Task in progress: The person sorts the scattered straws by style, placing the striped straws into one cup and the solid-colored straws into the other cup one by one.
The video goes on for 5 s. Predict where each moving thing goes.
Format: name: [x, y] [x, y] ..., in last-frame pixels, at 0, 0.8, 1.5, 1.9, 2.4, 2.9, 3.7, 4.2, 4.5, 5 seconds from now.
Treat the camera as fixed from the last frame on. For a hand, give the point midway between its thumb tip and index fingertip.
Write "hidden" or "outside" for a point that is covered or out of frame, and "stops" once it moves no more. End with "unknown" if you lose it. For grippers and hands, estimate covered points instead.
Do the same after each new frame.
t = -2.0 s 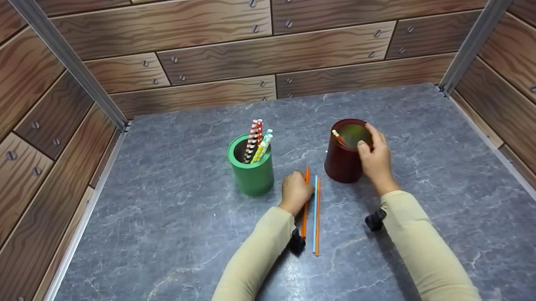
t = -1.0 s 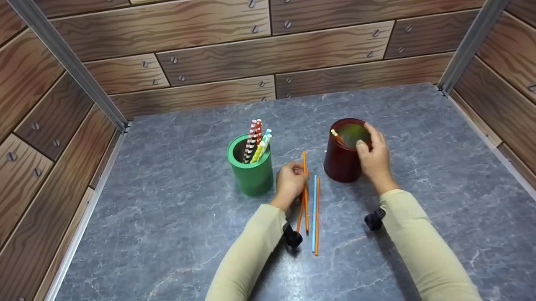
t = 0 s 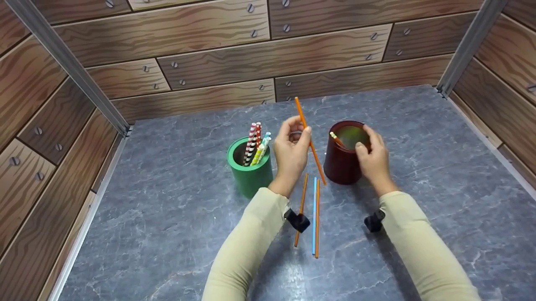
orange straw: [311, 140] [318, 129] [326, 135] [339, 141] stops
left hand: [313, 129] [315, 128] [326, 135] [330, 141] [323, 145] [309, 168] [310, 189] stops

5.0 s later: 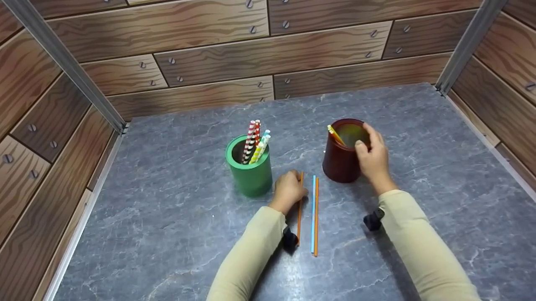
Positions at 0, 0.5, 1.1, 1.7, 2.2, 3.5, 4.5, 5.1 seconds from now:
orange straw: [300, 208] [300, 208] [301, 208] [297, 205] [301, 205] [313, 155] [312, 133] [324, 138]
left hand: [308, 191] [309, 190] [305, 188] [304, 185] [303, 184] [305, 141] [301, 132] [318, 138]

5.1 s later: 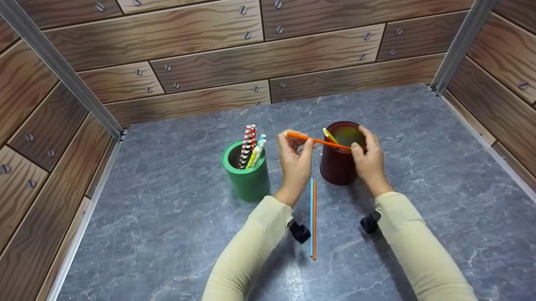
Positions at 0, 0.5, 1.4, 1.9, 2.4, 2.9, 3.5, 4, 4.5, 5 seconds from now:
orange straw: [319, 141] [343, 147] stops
light blue straw: [312, 217] [312, 217] [312, 217] [312, 217] [312, 217] [312, 217] [310, 218] [309, 220] [307, 219] [329, 219]
left hand: [313, 141] [323, 151] [317, 174] [314, 185] [315, 192] [317, 195] [317, 197] [319, 198] [316, 197] [314, 194]

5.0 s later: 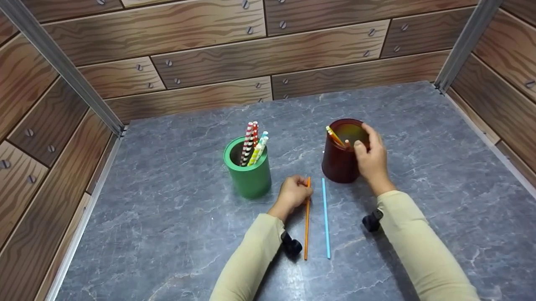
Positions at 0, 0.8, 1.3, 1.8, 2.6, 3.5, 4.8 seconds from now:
orange straw: [307, 217] [309, 210] [310, 197] [312, 176] [308, 152] [315, 136] [350, 144]
left hand: [316, 192] [311, 183] [308, 173] [303, 160] [291, 148] [303, 136] [320, 151]

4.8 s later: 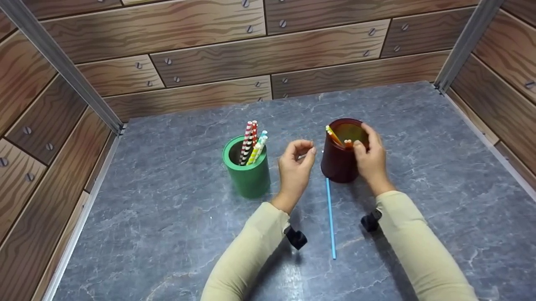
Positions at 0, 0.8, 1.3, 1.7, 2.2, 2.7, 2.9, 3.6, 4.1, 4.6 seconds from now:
light blue straw: [331, 217] [331, 217] [331, 218] [327, 218] [323, 222] [323, 217] [322, 204] [316, 147] [308, 126] [315, 126]
left hand: [320, 151] [335, 193] [337, 197] [334, 197] [331, 198] [327, 193] [322, 182] [308, 136] [295, 122] [305, 123]

